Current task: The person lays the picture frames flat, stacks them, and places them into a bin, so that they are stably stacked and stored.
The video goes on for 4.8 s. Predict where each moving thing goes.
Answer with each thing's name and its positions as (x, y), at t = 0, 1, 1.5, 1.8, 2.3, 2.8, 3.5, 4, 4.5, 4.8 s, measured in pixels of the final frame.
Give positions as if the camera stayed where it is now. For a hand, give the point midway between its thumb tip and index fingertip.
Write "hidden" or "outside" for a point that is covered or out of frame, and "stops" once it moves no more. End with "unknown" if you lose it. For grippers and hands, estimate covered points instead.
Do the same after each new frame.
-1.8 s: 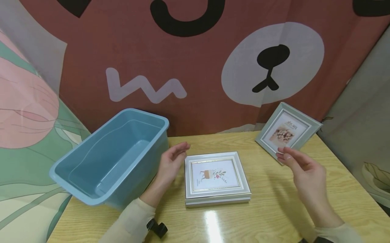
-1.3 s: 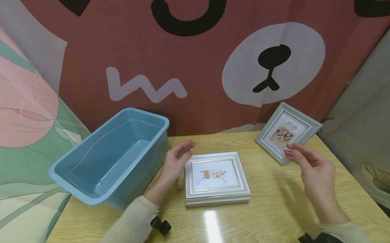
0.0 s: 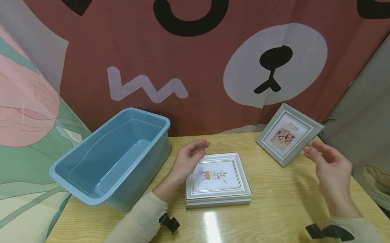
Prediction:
gray-green picture frame: (289, 134) (289, 134) (289, 135) (289, 134) (289, 134) (291, 131) (289, 130) (286, 131) (280, 131) (275, 132)
left hand: (208, 147) (215, 144) (217, 145) (217, 145) (217, 145) (217, 142) (222, 140) (226, 138) (229, 136) (230, 135)
right hand: (313, 144) (312, 141) (308, 140) (307, 142) (309, 139) (312, 137) (313, 133) (310, 132) (304, 131) (300, 131)

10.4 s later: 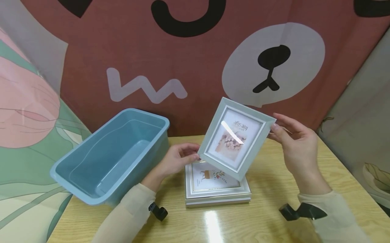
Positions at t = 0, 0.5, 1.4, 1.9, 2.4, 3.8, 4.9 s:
gray-green picture frame: (236, 138) (233, 140) (229, 142) (225, 145) (223, 147) (219, 150) (218, 158)
left hand: (202, 153) (197, 153) (189, 149) (185, 147) (184, 145) (182, 142) (184, 146)
right hand: (274, 120) (273, 123) (270, 134) (267, 141) (265, 149) (261, 164) (258, 177)

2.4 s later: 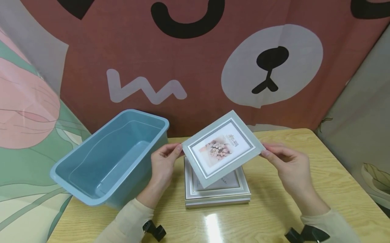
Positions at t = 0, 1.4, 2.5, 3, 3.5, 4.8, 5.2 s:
gray-green picture frame: (222, 148) (218, 151) (218, 159) (217, 164) (216, 168) (216, 174) (216, 174)
left hand: (183, 145) (182, 142) (184, 146) (184, 150) (185, 155) (186, 160) (186, 160)
right hand: (264, 149) (260, 164) (257, 177) (254, 182) (254, 186) (251, 192) (249, 187)

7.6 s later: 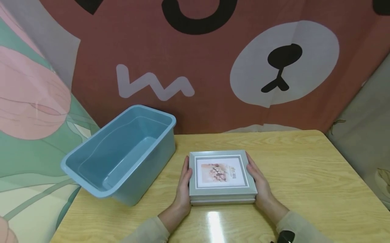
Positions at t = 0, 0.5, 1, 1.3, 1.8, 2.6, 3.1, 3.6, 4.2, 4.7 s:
gray-green picture frame: (222, 173) (222, 173) (222, 171) (221, 170) (220, 169) (218, 161) (215, 158) (208, 150) (201, 139) (192, 129)
stack of white picture frames: (223, 200) (223, 200) (222, 199) (222, 199) (221, 199) (219, 193) (216, 190) (210, 184) (205, 174) (196, 165)

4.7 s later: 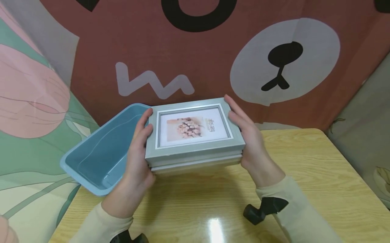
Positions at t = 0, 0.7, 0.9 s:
gray-green picture frame: (192, 127) (169, 120) (161, 120)
stack of white picture frames: (196, 163) (176, 155) (168, 156)
left hand: (152, 117) (127, 111) (118, 111)
right hand: (229, 103) (203, 94) (195, 93)

